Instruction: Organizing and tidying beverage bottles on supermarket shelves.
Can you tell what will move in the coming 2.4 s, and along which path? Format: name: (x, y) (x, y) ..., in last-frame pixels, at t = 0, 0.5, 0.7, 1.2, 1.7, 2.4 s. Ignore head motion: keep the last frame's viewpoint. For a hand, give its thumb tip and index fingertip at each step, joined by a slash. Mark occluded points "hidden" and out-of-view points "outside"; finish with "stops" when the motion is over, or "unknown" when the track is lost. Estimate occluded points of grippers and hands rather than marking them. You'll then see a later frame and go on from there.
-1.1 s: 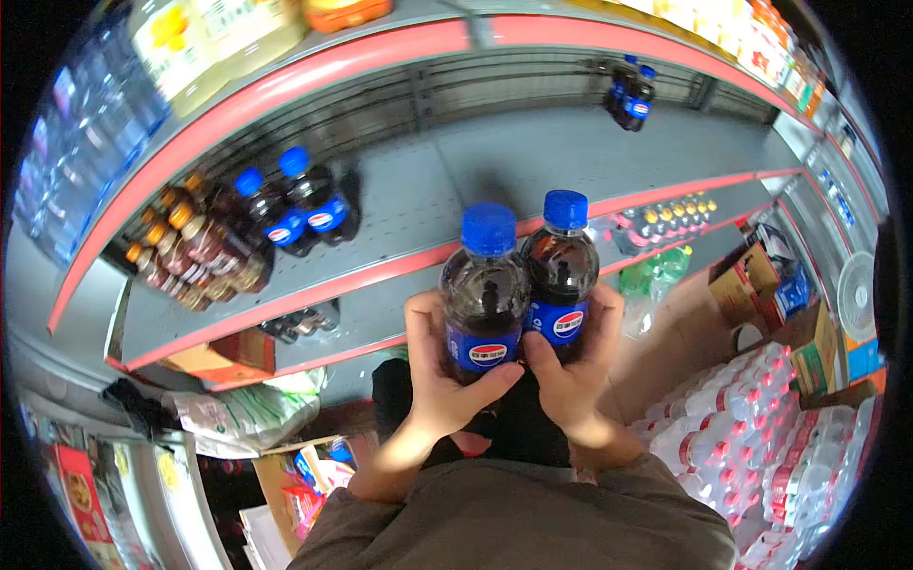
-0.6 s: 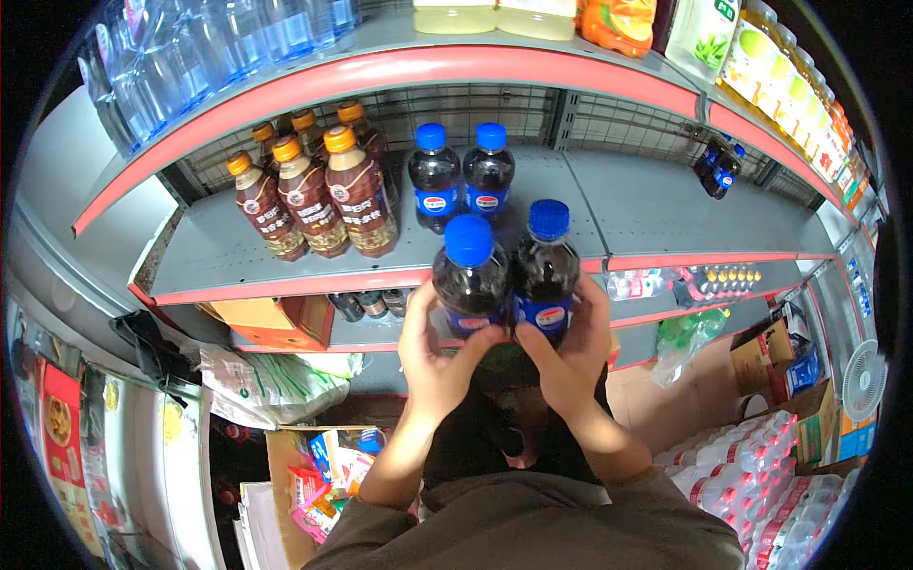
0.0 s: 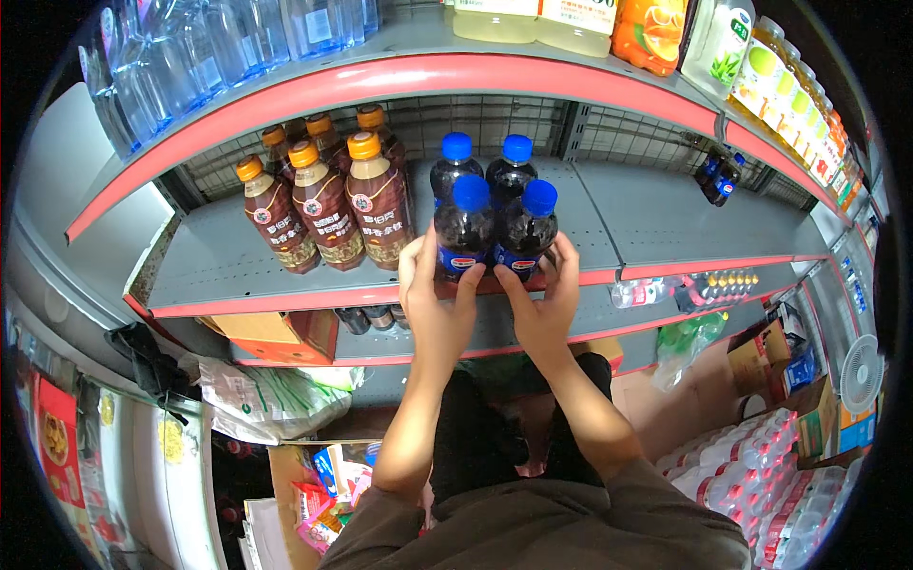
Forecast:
small Pepsi bottle with blue cap: (464, 232) (461, 215) (462, 209) (461, 205) (463, 200) (450, 201)
small Pepsi bottle with blue cap: (526, 234) (521, 211) (520, 205) (520, 205) (520, 199) (507, 200)
left hand: (474, 266)/(444, 226) (477, 251)/(439, 212) (478, 245)/(438, 209) (481, 247)/(430, 195) (477, 245)/(441, 187) (475, 243)/(431, 194)
right hand: (502, 270)/(549, 225) (495, 252)/(539, 217) (496, 244)/(539, 212) (499, 252)/(538, 178) (499, 244)/(518, 176) (504, 242)/(544, 183)

